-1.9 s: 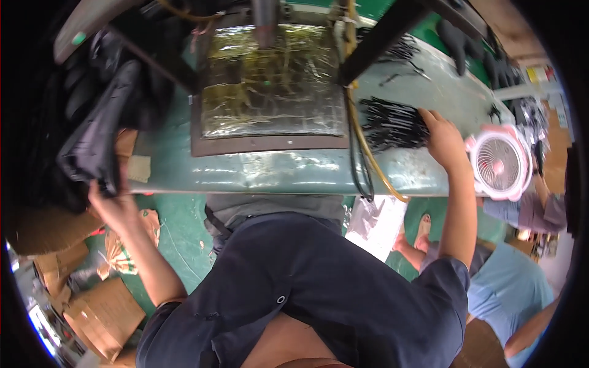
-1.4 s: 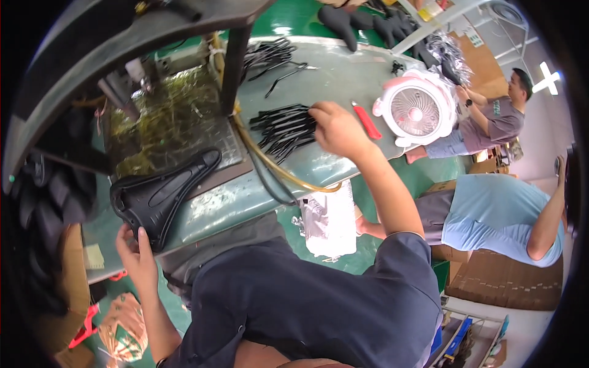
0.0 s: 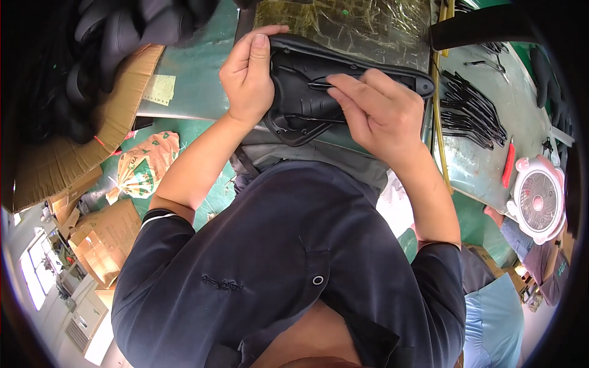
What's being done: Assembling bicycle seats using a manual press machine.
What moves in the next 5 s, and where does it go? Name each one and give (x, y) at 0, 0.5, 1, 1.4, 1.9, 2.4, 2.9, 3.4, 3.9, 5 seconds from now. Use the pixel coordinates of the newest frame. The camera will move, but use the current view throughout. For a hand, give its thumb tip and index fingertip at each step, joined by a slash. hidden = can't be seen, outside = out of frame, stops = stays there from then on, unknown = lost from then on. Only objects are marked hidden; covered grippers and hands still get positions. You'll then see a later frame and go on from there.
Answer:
black bicycle saddle: (327, 87) (327, 96) (330, 104) (330, 104) (339, 33) (347, 5) (358, 26) (548, 100) hidden hidden
black metal saddle rail: (336, 101) (332, 111) (339, 119) (337, 110) (347, 11) outside (362, 15) hidden hidden hidden
left hand: (261, 34)/(278, 29) (271, 42)/(287, 38) (282, 43)/(297, 44) (289, 45)/(299, 44) (329, 34)/(314, 33) (335, 5)/(318, 3) (322, 17)/outside (151, 8)/(154, 6) outside (299, 62)/(284, 21)
right hand: (340, 89)/(335, 76) (326, 108)/(322, 94) (340, 110)/(343, 97) (332, 101)/(333, 94) (346, 50)/(375, 19) (354, 4)/outside (421, 69)/(433, 33) (527, 102)/(520, 99) (495, 142)/(495, 112) (495, 147)/(500, 117)

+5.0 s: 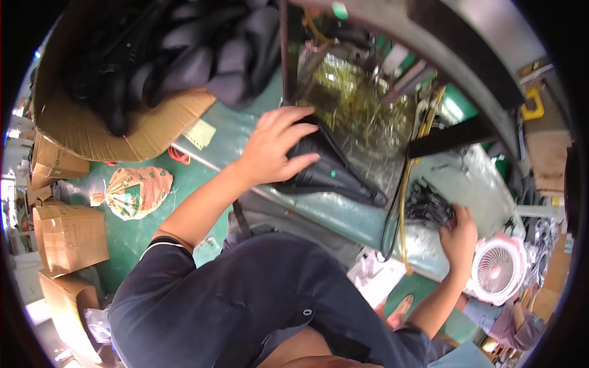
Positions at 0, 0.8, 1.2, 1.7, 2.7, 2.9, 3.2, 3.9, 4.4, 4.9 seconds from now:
black bicycle saddle: (322, 167) (329, 168) (327, 173) (323, 173) (340, 141) (352, 125) (352, 124) (428, 224) hidden hidden
black metal saddle rail: hidden (342, 190) (333, 190) (326, 186) (350, 126) (360, 111) (361, 110) hidden hidden hidden
left hand: (312, 157)/(314, 126) (298, 125)/(305, 121) (292, 125)/(302, 123) (290, 123)/(302, 121) (331, 142)/(320, 139) (343, 121)/(331, 122) (347, 122)/(339, 109) (287, 129)/(299, 130) (306, 3)/outside outside
right hand: (447, 229)/(453, 206) (353, 187)/(353, 177) (340, 187)/(342, 178) (329, 181)/(331, 173) (343, 153)/(366, 134) (357, 131)/(372, 115) (355, 125)/(385, 113) (405, 203)/(409, 194) (489, 173)/(489, 168) (444, 234)/(452, 223)

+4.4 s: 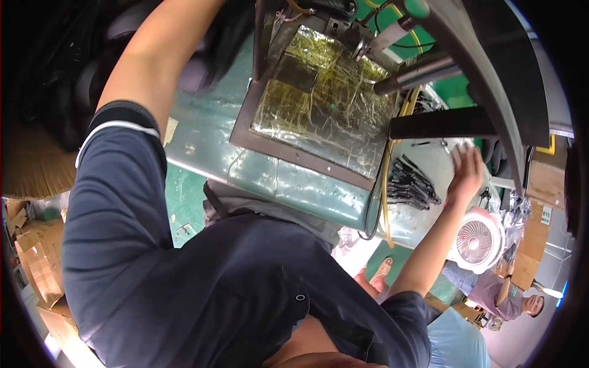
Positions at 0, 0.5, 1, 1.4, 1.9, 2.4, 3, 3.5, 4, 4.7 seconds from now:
black bicycle saddle: hidden hidden hidden (200, 132) (254, 170) (321, 175) (314, 172) (334, 153) (334, 107) (345, 149)
black metal saddle rail: hidden hidden hidden hidden hidden (330, 199) (320, 185) (342, 151) (344, 90) hidden
left hand: outside outside outside (217, 161)/(225, 163) (250, 152)/(257, 115) (308, 139)/(308, 123) (286, 120)/(297, 118) (303, 154)/(310, 127) (334, 99)/(317, 97) (333, 135)/(335, 113)
right hand: (471, 155)/(471, 149) (424, 209)/(432, 200) (433, 208)/(440, 183) (433, 199)/(436, 178) (405, 219)/(424, 205) (343, 196)/(344, 186) (324, 178)/(324, 170) (352, 142)/(377, 124) (342, 111)/(362, 87) (378, 159)/(395, 133)

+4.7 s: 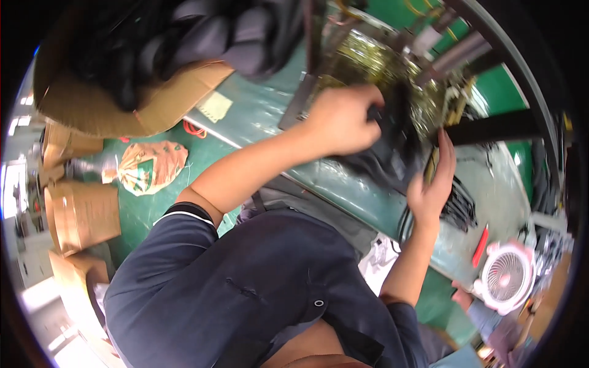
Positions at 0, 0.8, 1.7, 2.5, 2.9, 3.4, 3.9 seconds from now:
black bicycle saddle: hidden hidden (214, 94) (345, 165) (341, 163) (345, 164) (372, 133)
black metal saddle rail: hidden hidden hidden (351, 180) (345, 175) (347, 169) (379, 124)
left hand: (375, 126)/(378, 106) (257, 19)/(238, 3) (155, 92)/(160, 52) (323, 110)/(331, 106) (318, 110)/(327, 108) (321, 110)/(332, 108) (355, 138)/(356, 117)
right hand: (419, 158)/(437, 131) (478, 195)/(486, 177) (469, 217)/(474, 194) (364, 179)/(367, 169) (352, 170)/(354, 160) (350, 162)/(352, 157) (370, 143)/(403, 125)

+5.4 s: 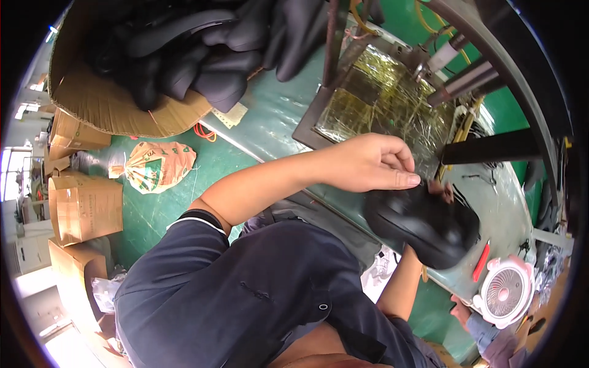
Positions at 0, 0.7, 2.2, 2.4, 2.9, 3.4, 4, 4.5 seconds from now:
black bicycle saddle: hidden (233, 57) (361, 172) (360, 170) (380, 158) (388, 124) (388, 124) (479, 221)
black metal saddle rail: hidden hidden (362, 182) (363, 181) (385, 155) (397, 111) (398, 110) hidden
left hand: (402, 182)/(402, 171) (210, 79)/(209, 60) (336, 111)/(349, 115) (338, 114)/(350, 117) (360, 147)/(366, 129) (386, 114)/(372, 114) (387, 112)/(384, 84) (362, 120)/(369, 103)
right hand: (439, 200)/(440, 183) (469, 235)/(479, 209) (370, 177)/(372, 168) (369, 173)/(371, 164) (406, 144)/(432, 130) (397, 133)/(412, 114) (410, 129)/(435, 119) (444, 199)/(457, 197)

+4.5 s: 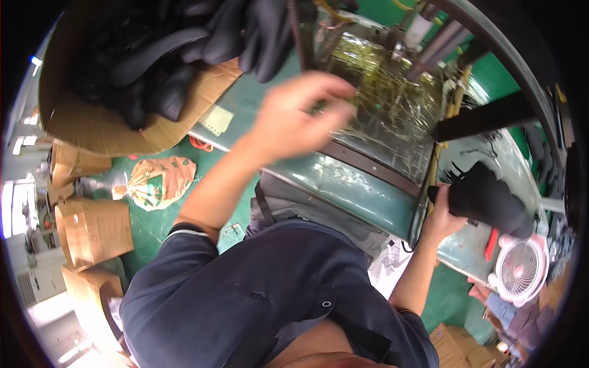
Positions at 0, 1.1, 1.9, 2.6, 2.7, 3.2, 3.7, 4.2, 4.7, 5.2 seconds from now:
black bicycle saddle: hidden (330, 137) (360, 166) (357, 169) (361, 172) (374, 121) (382, 108) (404, 194) hidden hidden
black metal saddle rail: hidden hidden (375, 190) (363, 173) (365, 175) (383, 109) (391, 98) hidden hidden hidden
left hand: (343, 110)/(348, 92) (328, 134)/(351, 130) (347, 128)/(345, 114) (333, 113)/(344, 111) (343, 131)/(347, 119) (364, 125)/(355, 120) (374, 107)/(366, 81) (392, 150)/(394, 141) (233, 59)/(237, 38) (163, 39)/(160, 32)
right hand: (445, 180)/(457, 176) (474, 202)/(478, 184) (384, 191)/(388, 176) (366, 165)/(368, 157) (367, 170)/(369, 158) (385, 135)/(401, 112) (385, 107)/(422, 95) (427, 171)/(437, 149) (510, 144)/(520, 150) (476, 219)/(477, 196)

